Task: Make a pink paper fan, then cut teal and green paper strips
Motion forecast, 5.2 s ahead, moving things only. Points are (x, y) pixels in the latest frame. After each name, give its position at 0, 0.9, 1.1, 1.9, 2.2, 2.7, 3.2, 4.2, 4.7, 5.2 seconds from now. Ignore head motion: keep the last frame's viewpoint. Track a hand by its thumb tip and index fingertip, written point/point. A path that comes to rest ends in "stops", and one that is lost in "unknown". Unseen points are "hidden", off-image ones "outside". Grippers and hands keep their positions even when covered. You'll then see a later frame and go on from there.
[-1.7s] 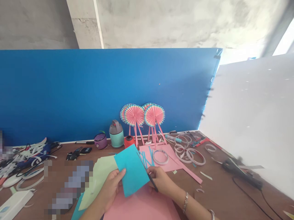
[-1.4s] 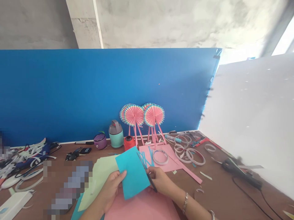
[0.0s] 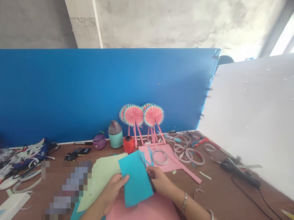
teal paper piece: (136, 178) (136, 179) (136, 179) (136, 178) (136, 178) (136, 178) (132, 173) (121, 163) stops
black-handled scissors: (147, 171) (147, 172) (148, 172) (148, 171) (148, 171) (148, 171) (148, 169) (145, 176) stops
left hand: (132, 174)/(133, 184) (132, 174)/(134, 183) (131, 173)/(133, 184) (132, 174)/(130, 185) (133, 174)/(130, 185) (132, 174)/(132, 184) (128, 170)/(129, 179) (120, 163)/(123, 167) stops
right hand: (144, 182)/(143, 178) (144, 182)/(144, 178) (144, 183)/(143, 178) (145, 182)/(146, 178) (145, 181)/(146, 177) (144, 180)/(146, 177) (144, 175)/(145, 174) (143, 187)/(144, 186) stops

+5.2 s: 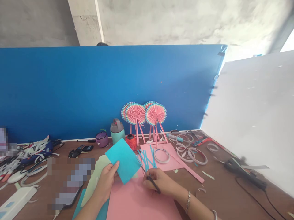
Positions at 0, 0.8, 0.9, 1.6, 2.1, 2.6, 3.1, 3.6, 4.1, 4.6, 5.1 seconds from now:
teal paper piece: (123, 161) (123, 161) (123, 161) (123, 161) (123, 160) (123, 161) (129, 165) (129, 165) (129, 165) (133, 170) (135, 172)
left hand: (122, 161)/(125, 164) (122, 161)/(125, 164) (122, 161)/(125, 164) (123, 161)/(124, 166) (122, 161)/(124, 166) (122, 161)/(124, 168) (127, 164)/(129, 173) (127, 164)/(127, 174) (127, 164)/(123, 176) (129, 167)/(132, 178) (132, 169)/(134, 179)
right hand: (146, 185)/(146, 185) (146, 186)/(146, 185) (146, 185)/(146, 185) (146, 185)/(146, 186) (147, 185)/(147, 185) (146, 185)/(146, 185) (145, 184)/(145, 182) (147, 183)/(148, 182) (146, 182)/(148, 181) (145, 183)/(144, 176) (145, 182)/(142, 176)

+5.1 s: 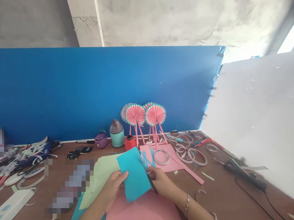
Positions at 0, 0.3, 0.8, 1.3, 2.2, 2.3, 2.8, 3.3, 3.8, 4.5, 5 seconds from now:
teal paper piece: (134, 174) (134, 174) (135, 175) (135, 175) (137, 178) (137, 178) (138, 180) (121, 164) (117, 161) (119, 162) (120, 162)
black-handled scissors: (147, 173) (147, 173) (148, 173) (148, 173) (149, 172) (149, 172) (149, 173) (148, 178) (150, 211) stops
left hand: (131, 170)/(134, 181) (131, 170)/(132, 181) (132, 171)/(134, 181) (133, 172)/(132, 182) (136, 174)/(135, 184) (136, 173)/(135, 183) (136, 175)/(135, 186) (121, 165)/(121, 164) (119, 165)/(119, 162) (121, 166)/(120, 165) (122, 166)/(122, 162)
right hand: (144, 184)/(142, 178) (146, 183)/(145, 181) (148, 183)/(146, 182) (146, 182)/(146, 181) (147, 181)/(145, 178) (147, 181)/(146, 178) (148, 180)/(147, 178) (146, 189)/(143, 185) outside outside outside

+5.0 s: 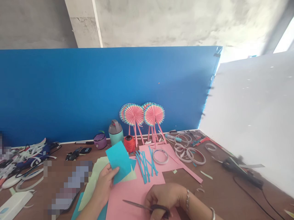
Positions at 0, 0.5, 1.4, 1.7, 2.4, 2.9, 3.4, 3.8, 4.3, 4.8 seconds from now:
teal paper piece: (119, 162) (120, 164) (116, 163) (112, 166) (113, 162) (124, 163) (129, 166) (113, 165) (112, 181) (112, 181)
black-handled scissors: (148, 208) (149, 189) (146, 178) (146, 178) (146, 180) (148, 170) (152, 169) (152, 171) (148, 174) (148, 173)
light green paper piece: (131, 174) (131, 174) (131, 174) (131, 174) (116, 173) (108, 172) (139, 185) (138, 189) (124, 183) (112, 169)
left hand: (121, 166)/(121, 162) (118, 168)/(113, 157) (121, 175)/(121, 165) (117, 176)/(117, 167) (118, 167)/(122, 169) (113, 167)/(118, 165) (126, 180)/(132, 165) (122, 174)/(120, 168) (128, 171)/(131, 172) (117, 163)/(115, 176)
right hand: outside (150, 205)/(152, 194) (142, 191)/(152, 181) (142, 188)/(150, 181) (143, 189)/(150, 182) (145, 173)/(143, 176) (151, 182)/(147, 177) (153, 187)/(147, 180) (146, 186)/(139, 174) (145, 181)/(141, 177)

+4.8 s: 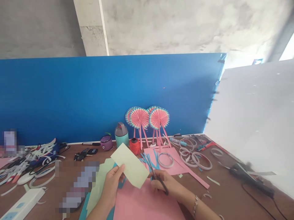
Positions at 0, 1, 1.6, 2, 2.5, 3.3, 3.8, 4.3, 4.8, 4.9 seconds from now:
black-handled scissors: (155, 175) (151, 181) stops
right hand: (152, 183)/(148, 179) (150, 192)/(148, 186) (150, 191)/(148, 186) (150, 190)/(148, 186) (150, 190)/(148, 186) (150, 191)/(148, 186) (150, 191)/(148, 187) (150, 189)/(148, 186) (152, 189)/(149, 187) (153, 189)/(150, 188)

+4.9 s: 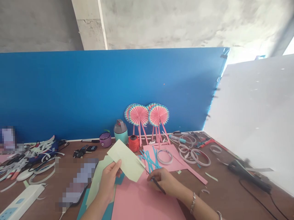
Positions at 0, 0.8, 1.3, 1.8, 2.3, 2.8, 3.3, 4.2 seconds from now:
light green paper piece: (126, 161) (126, 161) (130, 164) (130, 164) (131, 164) (132, 166) (135, 168) (136, 169)
left hand: (121, 160)/(119, 173) (122, 161)/(120, 173) (124, 162)/(122, 174) (125, 162)/(127, 172) (126, 162)/(130, 167) (127, 163)/(130, 171) (129, 164)/(134, 167) (130, 165)/(136, 169)
right hand: (151, 185)/(149, 184) (151, 186)/(149, 185) (151, 187)/(148, 184) (151, 186)/(148, 184) (153, 185)/(150, 187) (151, 187)/(149, 186) (151, 187)/(147, 177) (150, 187)/(146, 168)

